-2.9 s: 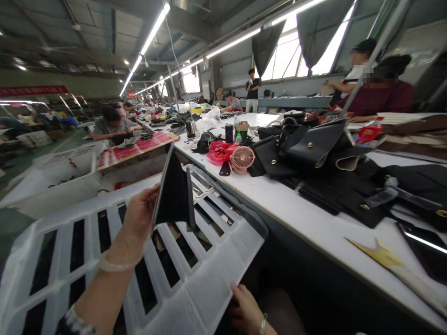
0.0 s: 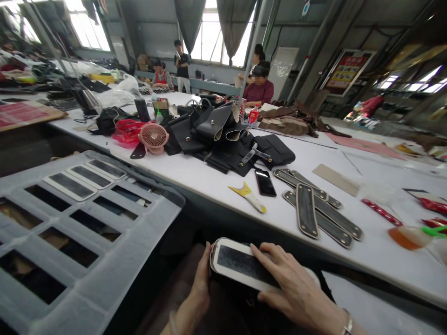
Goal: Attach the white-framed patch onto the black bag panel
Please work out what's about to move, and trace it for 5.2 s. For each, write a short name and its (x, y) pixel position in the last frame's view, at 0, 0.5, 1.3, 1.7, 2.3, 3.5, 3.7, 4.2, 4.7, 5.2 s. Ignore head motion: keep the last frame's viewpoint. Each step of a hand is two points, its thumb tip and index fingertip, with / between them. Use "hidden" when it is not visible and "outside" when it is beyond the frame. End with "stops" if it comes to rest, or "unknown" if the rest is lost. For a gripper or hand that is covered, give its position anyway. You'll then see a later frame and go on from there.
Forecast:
left hand: (209, 241)/(225, 247) (212, 243)/(228, 250) (213, 240)/(226, 244) (211, 240)/(223, 241) (211, 248)/(220, 240) (218, 259)/(218, 234) (208, 238)/(216, 235) (214, 241)/(218, 238) (220, 239)/(223, 238) (228, 251)/(221, 232)
right hand: (269, 290)/(251, 247) (264, 293)/(249, 256) (258, 272)/(247, 256) (258, 271)/(249, 259) (256, 277)/(245, 247) (261, 276)/(242, 252) (261, 276)/(242, 254) (254, 285)/(239, 266) (254, 271)/(245, 263) (264, 255)/(263, 252)

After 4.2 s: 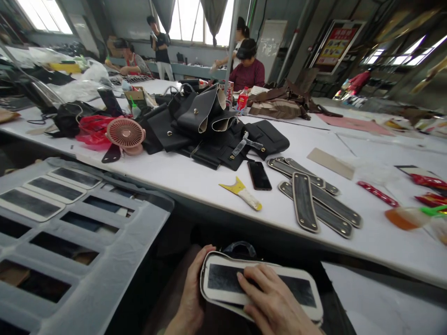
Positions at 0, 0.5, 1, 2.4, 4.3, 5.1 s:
white-framed black patch: (260, 287) (259, 285) (255, 282) (259, 284) (271, 280) (261, 281)
black bag panel with cream edging: (241, 321) (246, 318) (255, 317) (275, 317) (277, 265) (288, 324)
left hand: (205, 253)/(210, 247) (210, 254)/(216, 247) (221, 266)/(212, 241) (279, 329)/(270, 284) (284, 300)/(295, 289) outside/(319, 305)
right hand: (252, 306)/(235, 283) (252, 290)/(240, 280) (263, 265)/(261, 260) (261, 253)/(258, 254) (306, 267)/(287, 265) (325, 291)/(308, 290)

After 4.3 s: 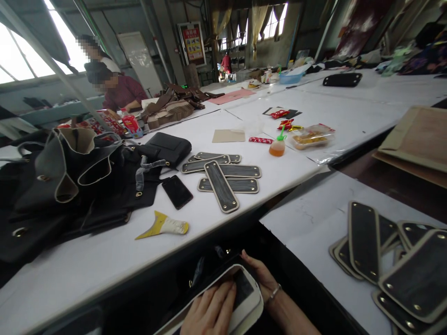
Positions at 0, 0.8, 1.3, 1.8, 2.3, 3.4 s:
white-framed black patch: (213, 310) outside (207, 332) (211, 317) (211, 320) (196, 327)
black bag panel with cream edging: (218, 279) outside outside outside outside outside
left hand: (231, 318)/(236, 290) outside/(250, 293) (233, 272)/(247, 261) (240, 267)/(248, 273) (236, 270)/(248, 274) outside/(249, 302)
right hand: (241, 251)/(231, 262) (255, 265)/(252, 270) (244, 286)/(243, 282) (245, 281)/(242, 281) (246, 282)/(244, 290) (247, 289)/(247, 282)

